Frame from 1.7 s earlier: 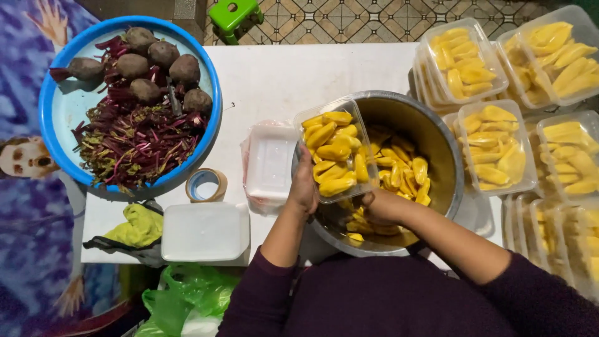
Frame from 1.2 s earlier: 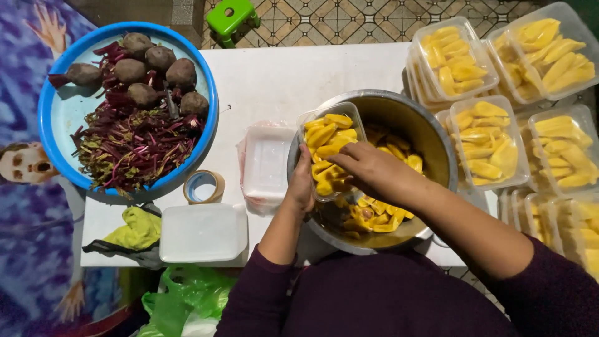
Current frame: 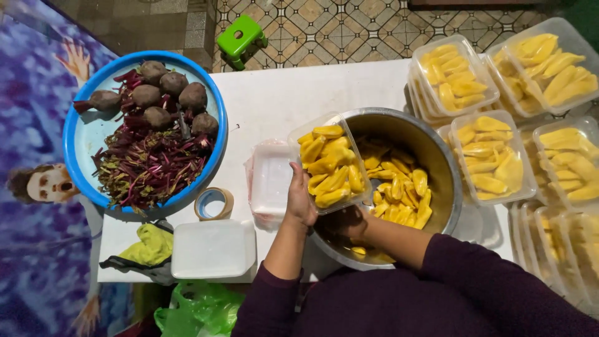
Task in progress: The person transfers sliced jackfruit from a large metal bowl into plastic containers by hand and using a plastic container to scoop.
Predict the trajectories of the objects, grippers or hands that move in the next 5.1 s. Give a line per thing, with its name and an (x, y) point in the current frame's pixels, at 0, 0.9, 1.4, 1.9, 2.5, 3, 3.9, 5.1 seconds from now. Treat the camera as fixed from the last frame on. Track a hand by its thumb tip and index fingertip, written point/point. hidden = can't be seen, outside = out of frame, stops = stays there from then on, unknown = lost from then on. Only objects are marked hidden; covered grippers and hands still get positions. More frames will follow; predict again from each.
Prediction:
clear plastic container full of jackfruit: (330, 166) (341, 173) (336, 167) (319, 162) (326, 162) (338, 165) (339, 167) (348, 177)
yellow jackfruit piece: hidden hidden hidden hidden hidden (370, 170) (371, 158) hidden
left hand: (291, 162)/(321, 147) (306, 161)/(338, 155) (295, 162)/(328, 149) (284, 164)/(317, 148) (287, 162)/(321, 146) (301, 160)/(328, 148) (310, 158)/(332, 153) (310, 160)/(337, 156)
right hand: (348, 238)/(355, 226) (354, 144)/(352, 132) (381, 170)/(376, 159) (407, 164)/(398, 156) (387, 173)/(388, 158) (378, 181)/(380, 166) (375, 168)/(369, 148) (353, 144)/(355, 142)

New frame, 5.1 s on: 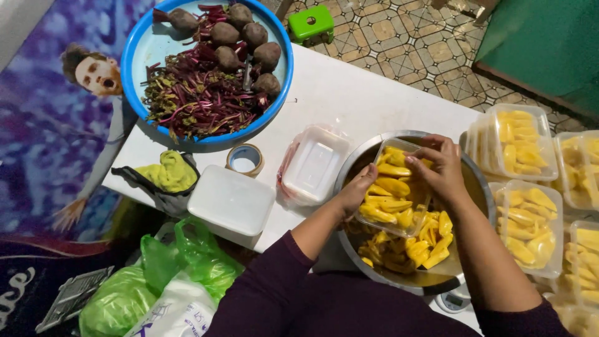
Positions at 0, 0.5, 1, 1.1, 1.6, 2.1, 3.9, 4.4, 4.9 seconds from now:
clear plastic container full of jackfruit: (395, 188) (399, 193) (444, 211) (449, 212) (454, 231) (444, 237) (522, 220) (511, 226) (516, 226)
left hand: (381, 156)/(392, 166) (373, 174)/(382, 172) (200, 184)/(199, 185) (196, 183)/(199, 188) (210, 184)/(198, 186) (218, 184)/(194, 181) unknown
right hand: (409, 161)/(411, 161) (434, 162)/(421, 157) (485, 181)/(473, 172) (493, 185)/(473, 177) (503, 211)/(486, 200) (490, 218)/(480, 210) (558, 187)/(558, 191) (511, 203)/(519, 184) (528, 207)/(517, 195)

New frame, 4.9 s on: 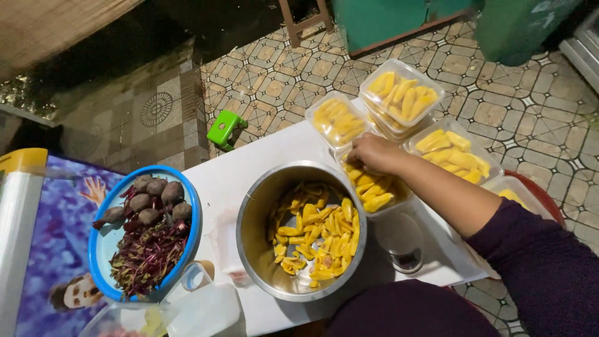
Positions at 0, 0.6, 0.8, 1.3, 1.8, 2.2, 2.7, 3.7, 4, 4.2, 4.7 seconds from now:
clear plastic container full of jackfruit: (373, 180) (376, 178) (375, 177) (374, 174) (379, 180) (374, 181) (373, 178) (370, 180) (369, 191) (367, 198) (389, 175)
clear plastic lid: hidden (374, 176) (374, 175) (373, 174) (379, 179) (374, 180) (373, 178) (370, 179) (368, 190) (367, 197) (389, 175)
right hand: (366, 162)/(353, 160) (400, 176)/(399, 159) (402, 177)/(401, 164) (402, 174)/(401, 162) (403, 176)/(393, 154) (399, 179)/(390, 155) (402, 181)/(391, 157) (397, 166)/(386, 174) (387, 170)/(378, 172) (391, 178)/(381, 181) (420, 169)/(415, 170)

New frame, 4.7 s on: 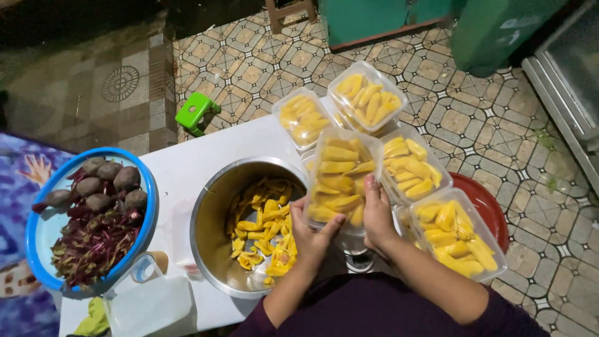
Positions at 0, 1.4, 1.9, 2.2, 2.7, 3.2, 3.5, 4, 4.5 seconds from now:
clear plastic container: (182, 239) (182, 239) (188, 239) (166, 252) (173, 232) (177, 224) (198, 222) (195, 214) (160, 222)
left hand: (341, 213)/(309, 197) (180, 246)/(182, 239) (181, 244)/(179, 241) (156, 251)/(151, 251) (169, 235)/(188, 228) (177, 229)/(193, 221) (207, 230)/(207, 219) (184, 220)/(212, 211) (152, 235)/(179, 218)
right hand: (371, 178)/(368, 177) (360, 174)/(368, 152) (421, 240)/(426, 233) (304, 233)/(296, 223) (298, 208)/(294, 204) (273, 196)/(269, 188) (293, 202)/(290, 196) (219, 235)/(206, 224) (259, 188)/(258, 184)

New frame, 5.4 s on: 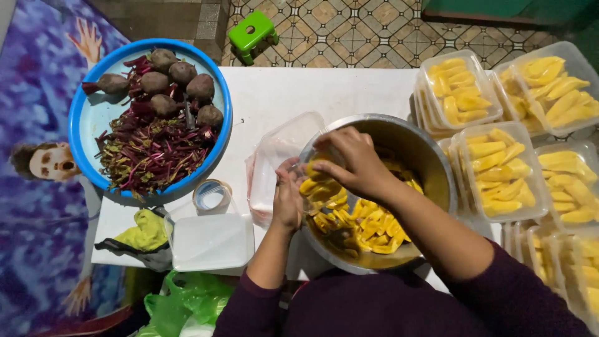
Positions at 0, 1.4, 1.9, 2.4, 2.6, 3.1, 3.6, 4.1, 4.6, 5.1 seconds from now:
clear plastic container: (301, 161) (300, 160) (316, 170) (304, 160) (304, 159) (308, 162) (313, 166) (305, 160) stops
left hand: (274, 171)/(296, 158) (269, 169)/(293, 156) (278, 167)/(308, 160) (274, 162)/(302, 151) (275, 161)/(303, 152) (280, 164)/(303, 151) (283, 162)/(305, 152) (269, 165)/(301, 150) (274, 163)/(308, 151) (275, 165)/(307, 151)
right hand: (321, 158)/(323, 142) (337, 202)/(338, 193) (319, 172)/(306, 149) (355, 218)/(343, 206) (356, 191)/(356, 186) (374, 192)/(368, 175) (312, 153)/(303, 138) (346, 156)/(340, 152) (326, 167)/(329, 169) (325, 190)/(323, 186)

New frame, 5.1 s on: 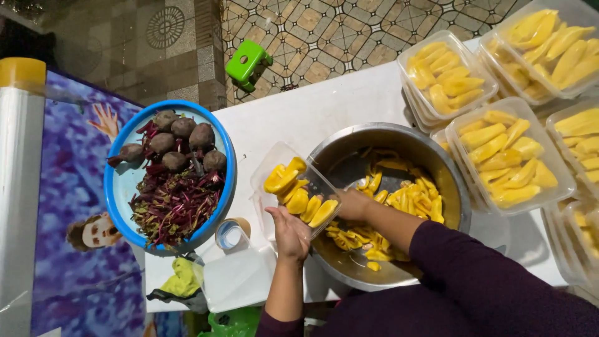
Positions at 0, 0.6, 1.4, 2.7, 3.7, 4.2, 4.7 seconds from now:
clear plastic container: (296, 191) (313, 199) (302, 189) stops
left hand: (264, 205)/(296, 181) (277, 200)/(301, 178) (267, 204)/(294, 178) (269, 201)/(296, 177) (275, 198)/(298, 175) stops
right hand: (334, 205)/(332, 201) (294, 169)/(285, 164) (374, 192)/(366, 185) (361, 174)/(354, 160) (367, 205)/(368, 198) (344, 196)/(347, 188) (335, 210)/(321, 197)

